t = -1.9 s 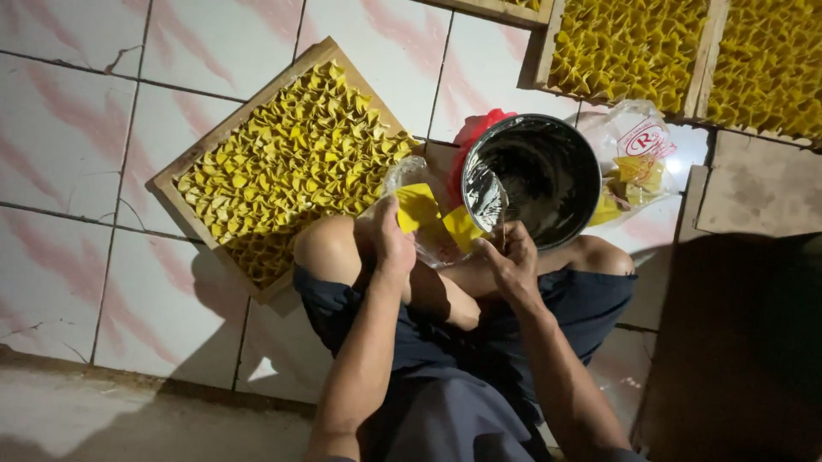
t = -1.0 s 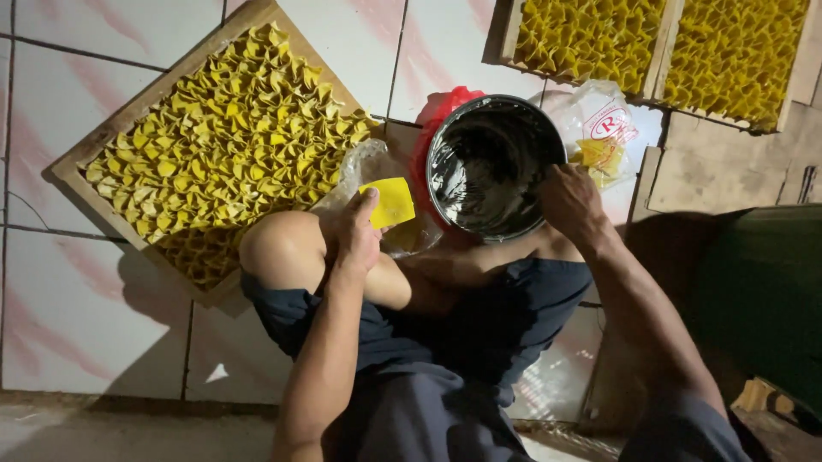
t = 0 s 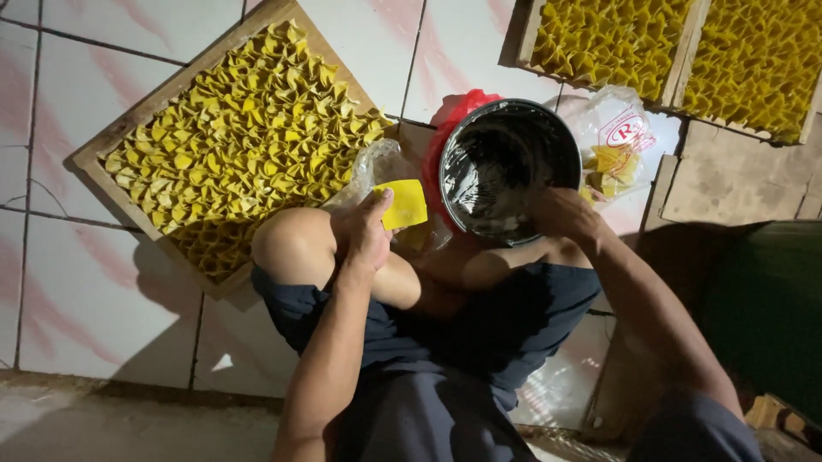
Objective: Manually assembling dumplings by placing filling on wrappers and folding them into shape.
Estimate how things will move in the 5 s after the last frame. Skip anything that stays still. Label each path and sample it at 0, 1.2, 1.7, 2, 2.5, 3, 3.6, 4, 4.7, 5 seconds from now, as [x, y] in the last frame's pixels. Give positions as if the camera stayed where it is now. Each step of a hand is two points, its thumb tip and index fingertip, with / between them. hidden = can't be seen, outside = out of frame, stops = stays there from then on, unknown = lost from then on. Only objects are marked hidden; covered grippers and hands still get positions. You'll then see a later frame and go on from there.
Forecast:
metal fork: [520, 216] [513, 221] [542, 189] [537, 191] [521, 214] [522, 209] [504, 228] [552, 205] [559, 215] [556, 216]
yellow dumpling wrapper: [402, 204] [456, 192] [458, 208] [454, 205] [448, 205] [452, 204] [458, 198] [473, 213] [483, 223] [489, 226]
left hand: [387, 187]/[397, 194] [420, 176]/[431, 174] [445, 185]/[447, 190] [444, 183]/[444, 190] [434, 183]/[433, 191] [437, 183]/[438, 187] [425, 181]/[439, 180] [451, 193]/[459, 193] [468, 201]/[472, 202] [475, 203]/[479, 206]
right hand: [540, 218]/[542, 215] [535, 261]/[530, 237] [548, 214]/[543, 211] [549, 206]/[548, 210] [531, 215]/[535, 215] [557, 224]/[538, 206] [524, 259]/[521, 239] [528, 237]/[537, 218] [512, 241]/[522, 216] [507, 238]/[516, 226]

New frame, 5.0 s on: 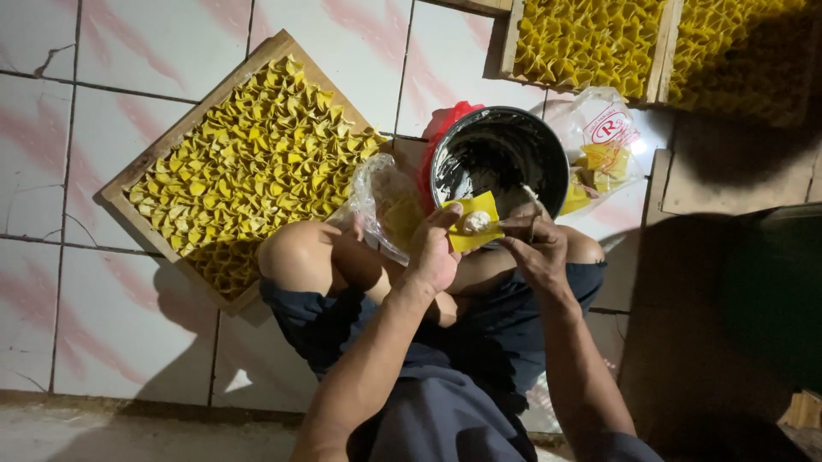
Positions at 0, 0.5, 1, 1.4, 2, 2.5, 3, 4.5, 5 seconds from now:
metal fork: [536, 205] [529, 172] [526, 196] [523, 208] [486, 225] [541, 204] [567, 208] [526, 207] [527, 202]
yellow dumpling wrapper: [474, 221] [453, 211] [452, 214] [446, 212] [457, 205] [470, 222] [498, 226] [484, 249] [489, 255]
left hand: [459, 200]/[465, 203] [439, 192]/[444, 198] [440, 189]/[443, 196] [435, 187]/[438, 196] [429, 186]/[443, 186] [453, 201]/[461, 204] [497, 246]/[490, 232] [478, 253]/[481, 244] [482, 256]/[496, 252]
right hand: [492, 230]/[499, 217] [543, 202]/[540, 182] [537, 203]/[538, 211] [522, 210]/[525, 200] [504, 251]/[506, 232] [501, 240]/[528, 252] [513, 232]/[523, 215] [492, 251]/[504, 226] [488, 250]/[505, 217]

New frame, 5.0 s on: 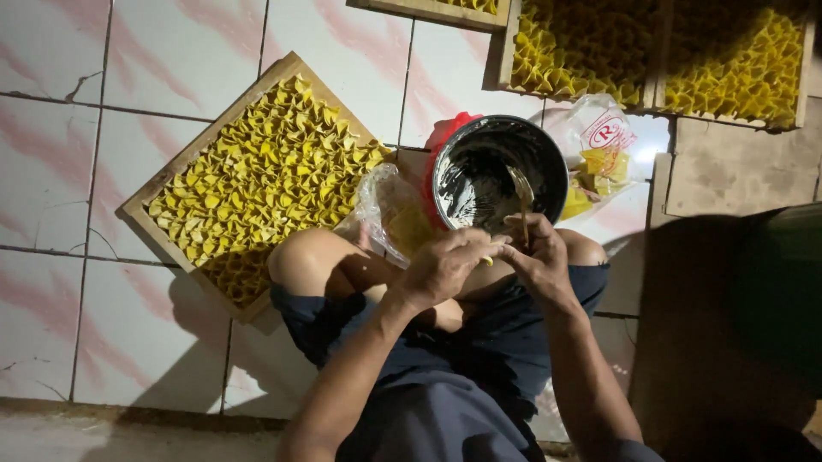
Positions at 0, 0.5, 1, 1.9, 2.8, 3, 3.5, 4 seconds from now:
metal fork: [523, 203] [541, 183] [523, 179] [515, 180] [517, 183] [520, 182] [554, 178] [537, 202]
yellow dumpling wrapper: [488, 255] [398, 179] [370, 133] [375, 143] hidden hidden hidden hidden
yellow dumpling wrapper: [410, 230] [410, 230] [410, 230] [410, 230] hidden hidden hidden [429, 211]
left hand: [482, 256]/[494, 252] [391, 181]/[397, 180] [366, 134]/[371, 128] [367, 143]/[369, 135] [409, 237]/[406, 238] [408, 236]/[406, 231] [420, 235]/[416, 225] [422, 216]/[422, 211]
right hand: [487, 250]/[502, 218] [520, 218]/[533, 196] [510, 214]/[521, 196] [506, 210]/[515, 193] [508, 215]/[515, 201] [509, 216]/[516, 202] [547, 207]/[543, 199] [560, 214]/[554, 209]

